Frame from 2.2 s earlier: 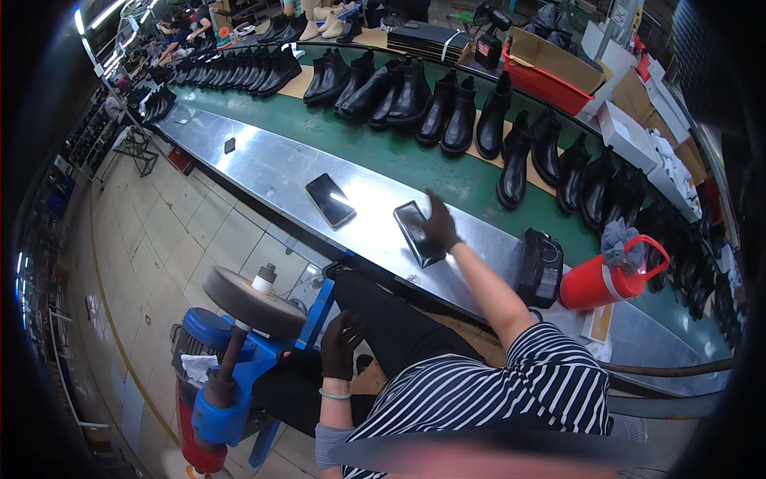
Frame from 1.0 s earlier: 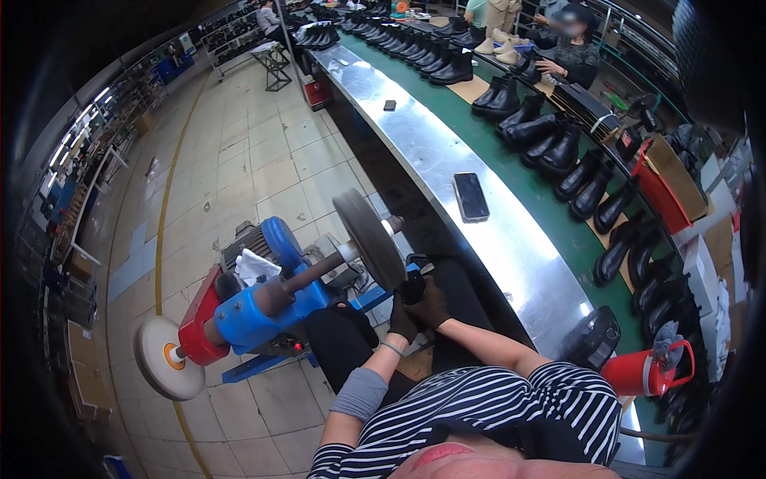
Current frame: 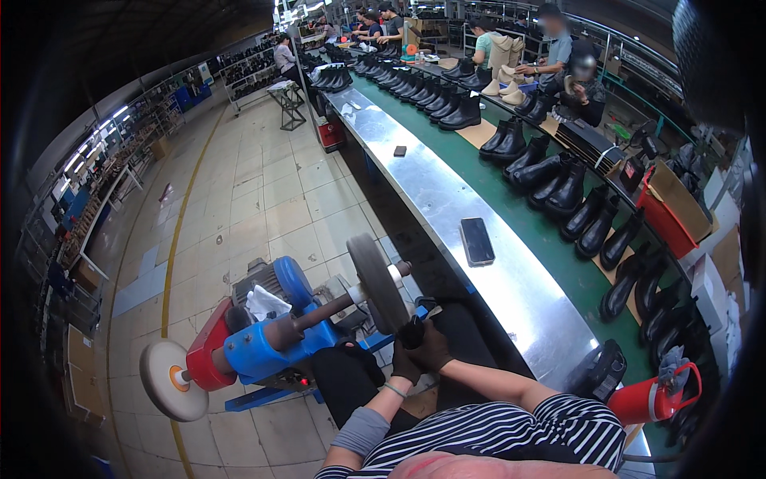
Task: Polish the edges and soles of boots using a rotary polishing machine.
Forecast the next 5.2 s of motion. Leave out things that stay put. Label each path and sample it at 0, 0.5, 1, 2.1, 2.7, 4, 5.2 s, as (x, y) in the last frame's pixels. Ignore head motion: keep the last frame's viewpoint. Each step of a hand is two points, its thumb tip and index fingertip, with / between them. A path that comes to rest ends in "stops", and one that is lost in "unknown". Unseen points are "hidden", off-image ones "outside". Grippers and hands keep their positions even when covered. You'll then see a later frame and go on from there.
black polishing compound block: (410, 334) (426, 324) (530, 297) stops
black ankle boot: (597, 228) (597, 228) (597, 228) (581, 227) (422, 345) (420, 348) (439, 333)
left hand: (400, 333)/(414, 325) (416, 337)/(428, 327) (411, 342)/(416, 341) (423, 337)/(427, 338) (397, 332)/(409, 326) (399, 325)/(416, 321) (370, 320)/(391, 309)
right hand: (404, 348)/(422, 327) (421, 340)/(439, 314) (523, 285)/(540, 280) (593, 261)/(595, 250) (414, 296)/(398, 306) (432, 283)/(401, 297) (448, 342)/(438, 343)

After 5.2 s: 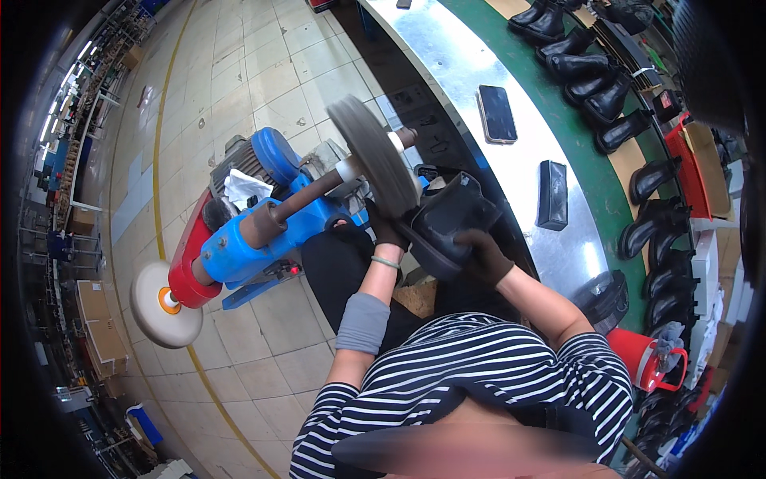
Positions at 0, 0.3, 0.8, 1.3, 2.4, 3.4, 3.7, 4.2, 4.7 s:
black ankle boot: (449, 224) (431, 249) (396, 260) (441, 259) (413, 234) (433, 243) (443, 233) (455, 236) (458, 223)
left hand: (364, 199)/(389, 185) (381, 216)/(412, 209) (391, 230)/(415, 227) (378, 220)/(397, 213) (382, 228)/(398, 220) (419, 257)/(417, 245) (434, 242)/(429, 226) (417, 229)/(422, 220) (414, 208)/(427, 196)
right hand: (460, 239)/(447, 238) (449, 294)/(438, 238) (430, 284)/(394, 230) (491, 293)/(456, 240) (427, 165)/(412, 178) (418, 168)/(398, 189) (445, 160)/(421, 179) (448, 224)/(469, 172) (454, 258)/(439, 221)

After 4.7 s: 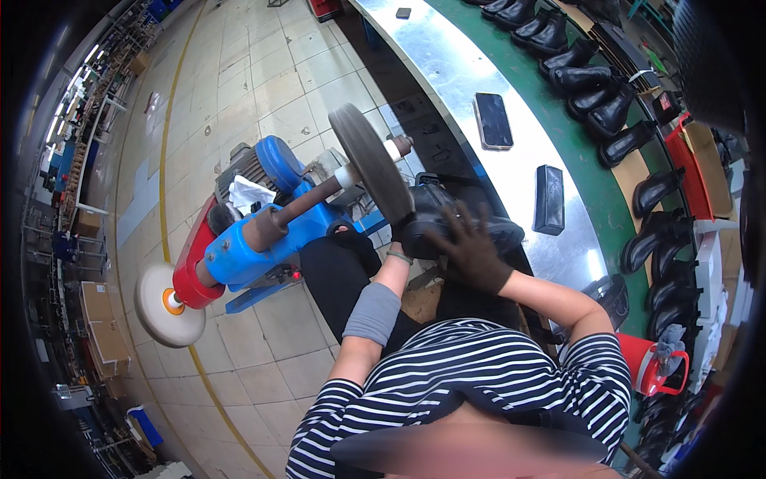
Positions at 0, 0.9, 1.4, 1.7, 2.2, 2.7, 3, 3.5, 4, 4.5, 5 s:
black ankle boot: (452, 230) (429, 226) (418, 227) (402, 233) (377, 242) (435, 238) (452, 243) (657, 168) (650, 182) stops
black ankle boot: (626, 143) (626, 143) (626, 143) (626, 143) (626, 143) (626, 143) (626, 143) (626, 143) (626, 143) (634, 142) (611, 141)
left hand: (410, 216)/(423, 204) (382, 207)/(390, 194) (366, 206)/(380, 196) (349, 218)/(369, 206) (322, 230)/(343, 212) (377, 214)/(401, 206) (388, 218)/(420, 207) (482, 233)/(490, 213) (458, 230)/(463, 227) (432, 223)/(434, 223) (426, 218)/(432, 215)
right hand: (448, 264)/(431, 227) (455, 239)/(457, 203) (443, 240)/(441, 206) (433, 246)/(429, 212) (415, 244)/(406, 212) (464, 257)/(478, 223) (475, 265)/(496, 230) (656, 195)/(642, 169) (628, 169)/(624, 164) (618, 154)/(624, 165) (641, 169)/(645, 159)

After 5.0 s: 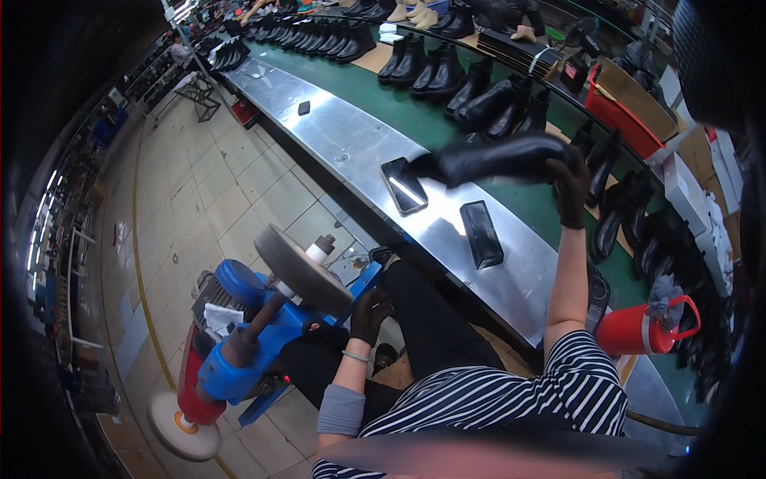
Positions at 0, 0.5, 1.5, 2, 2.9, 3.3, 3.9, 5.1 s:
black ankle boot: (497, 160) (374, 325) (373, 326) (369, 319) (380, 325) (373, 304) (377, 342) (367, 318)
left hand: (374, 294)/(381, 289) (351, 299)/(346, 288) (359, 285)/(364, 275) (364, 288)/(374, 278) (359, 299)/(364, 298) (327, 291)/(331, 277) (344, 311)/(348, 301) (372, 340)/(362, 323)
right hand: (550, 163)/(553, 151) (353, 270)/(343, 280) (347, 261)/(333, 281) (372, 240)/(343, 257) (393, 361)/(384, 305) (378, 307)/(365, 308) (413, 365)/(364, 326) (390, 284)/(384, 280)

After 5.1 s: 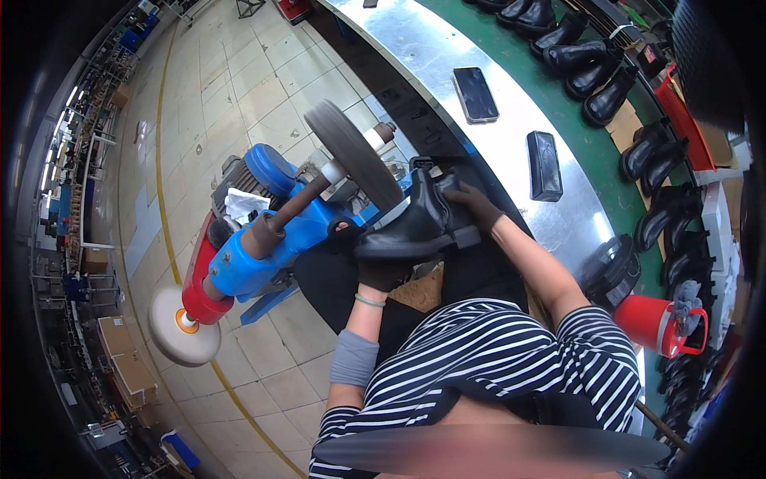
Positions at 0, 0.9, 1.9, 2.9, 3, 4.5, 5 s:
black ankle boot: (419, 224) (409, 246) (408, 247) (452, 223) (450, 221) (391, 229) (431, 212)
left hand: (413, 250)/(407, 229) (385, 217)/(397, 216) (374, 231)/(379, 220) (406, 222)/(410, 210) (402, 218)/(406, 208) (333, 222)/(343, 206) (380, 205)/(397, 191)
right hand: (447, 193)/(439, 188) (417, 153)/(396, 175) (386, 150)/(382, 160) (448, 196)/(457, 144) (441, 198)/(449, 141) (425, 227)/(414, 206) (469, 228)/(494, 192)

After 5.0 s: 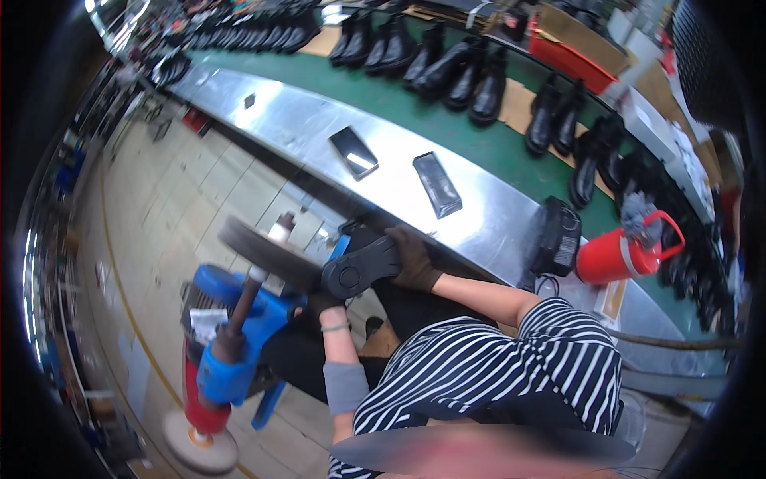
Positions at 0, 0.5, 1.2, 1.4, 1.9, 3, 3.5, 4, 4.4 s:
black polishing compound block: (437, 183) (437, 183) (447, 160) (442, 144) (369, 229) (337, 277) (367, 214) (443, 167) (443, 167)
black ankle boot: (361, 266) (483, 103) (542, 101) stops
left hand: (322, 275)/(332, 259) (322, 261)/(330, 234) (350, 271)/(358, 265) (348, 274)/(356, 271) (349, 266)/(362, 252) (357, 278)/(343, 266) (353, 277)/(350, 252) (360, 273)/(362, 265) (365, 273)/(369, 265)
right hand: (397, 267)/(402, 228) (505, 133)/(483, 123) (440, 179)/(458, 154) (442, 161)/(456, 136) (369, 251)/(381, 220) (346, 282)/(347, 263) (363, 244)/(375, 205) (483, 133)/(481, 132) (508, 105)/(506, 109)

